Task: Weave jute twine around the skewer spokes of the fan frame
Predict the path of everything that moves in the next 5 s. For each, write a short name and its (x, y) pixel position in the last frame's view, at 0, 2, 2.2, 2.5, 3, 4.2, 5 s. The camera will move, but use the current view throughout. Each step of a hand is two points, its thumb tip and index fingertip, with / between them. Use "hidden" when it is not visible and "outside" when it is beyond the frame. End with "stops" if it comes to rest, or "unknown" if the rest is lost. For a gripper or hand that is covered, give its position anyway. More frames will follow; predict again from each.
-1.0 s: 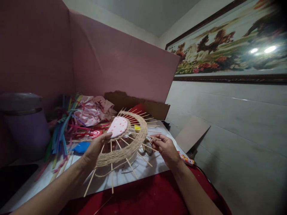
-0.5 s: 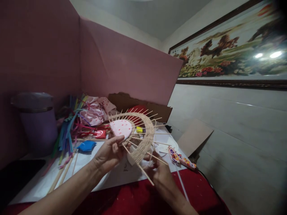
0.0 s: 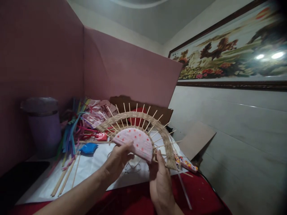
woven skewer fan frame with pink dotted center: (137, 134) (135, 156) (133, 153) (134, 151) (131, 148) (134, 147) (135, 149)

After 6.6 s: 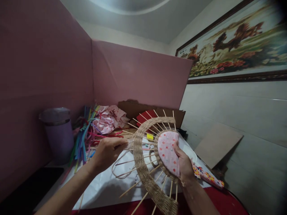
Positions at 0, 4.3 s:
woven skewer fan frame with pink dotted center: (154, 154) (164, 147)
jute twine strand: (128, 143) (133, 150)
left hand: (127, 146)/(130, 147) (132, 148)/(134, 158)
right hand: (172, 142)/(167, 139) (184, 144)/(180, 140)

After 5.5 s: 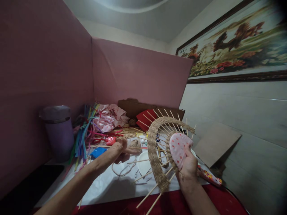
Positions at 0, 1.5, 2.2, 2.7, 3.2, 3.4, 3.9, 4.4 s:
woven skewer fan frame with pink dotted center: (168, 143) hidden (170, 145) (172, 144) (175, 142) (178, 140) (182, 136) (188, 136)
jute twine strand: (135, 153) (141, 157) (141, 151) (139, 166) (139, 166) (139, 166) (146, 165) (148, 167)
left hand: (127, 137)/(139, 153) (140, 159)/(146, 159) (138, 150)/(141, 160) (134, 149)/(152, 165) unknown

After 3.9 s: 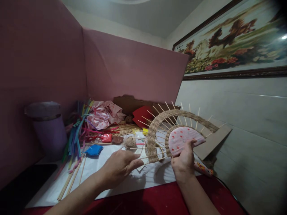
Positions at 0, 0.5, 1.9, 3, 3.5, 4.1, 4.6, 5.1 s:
woven skewer fan frame with pink dotted center: (177, 131) (183, 131) (178, 131) (158, 128) (163, 128) (169, 128) (174, 127) (173, 126)
jute twine strand: (141, 160) (144, 163) (139, 158) (136, 154) (136, 150) (138, 147) (137, 147) (134, 147)
left hand: (142, 160)/(140, 166) (146, 165)/(145, 167) (140, 159)/(144, 158) (138, 158)/(144, 154) (136, 157)/(143, 149) (138, 154)/(142, 146) (136, 151)/(139, 148) (132, 149)/(133, 148)
right hand: (195, 138)/(187, 133) (202, 140)/(195, 134) (200, 140)/(185, 133) (167, 136)/(167, 135) unknown

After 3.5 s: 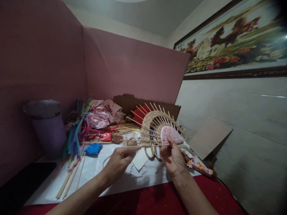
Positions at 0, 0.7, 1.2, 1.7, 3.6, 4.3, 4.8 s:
woven skewer fan frame with pink dotted center: (162, 127) (168, 127) (173, 126) (172, 125) (161, 131) (157, 133) (159, 134)
jute twine strand: (135, 149) (137, 147) (135, 147) (133, 146) (130, 145) (129, 145) (129, 142)
left hand: (135, 156)/(142, 149) (137, 153)/(141, 145) (135, 150)/(138, 147) (130, 148)/(132, 148) (134, 149)/(131, 151) (129, 145)/(127, 145) (126, 142)/(117, 146)

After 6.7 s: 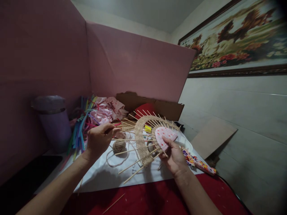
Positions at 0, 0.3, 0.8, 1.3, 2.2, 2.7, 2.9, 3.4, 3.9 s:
woven skewer fan frame with pink dotted center: (154, 136) (152, 138) (148, 139) (148, 139) (148, 140) (148, 141) (146, 142) stops
left hand: (119, 129)/(115, 130) (119, 129)/(115, 130) (124, 133)/(122, 134) (126, 135)/(125, 136) (118, 128)/(116, 129) (115, 128)/(112, 129) (117, 129)/(112, 131) (117, 131)/(115, 133) (120, 133)/(119, 133)
right hand: (162, 138)/(162, 138) (160, 139)/(160, 138) (159, 140)/(156, 137) (159, 140)/(155, 137) (158, 140)/(155, 138) stops

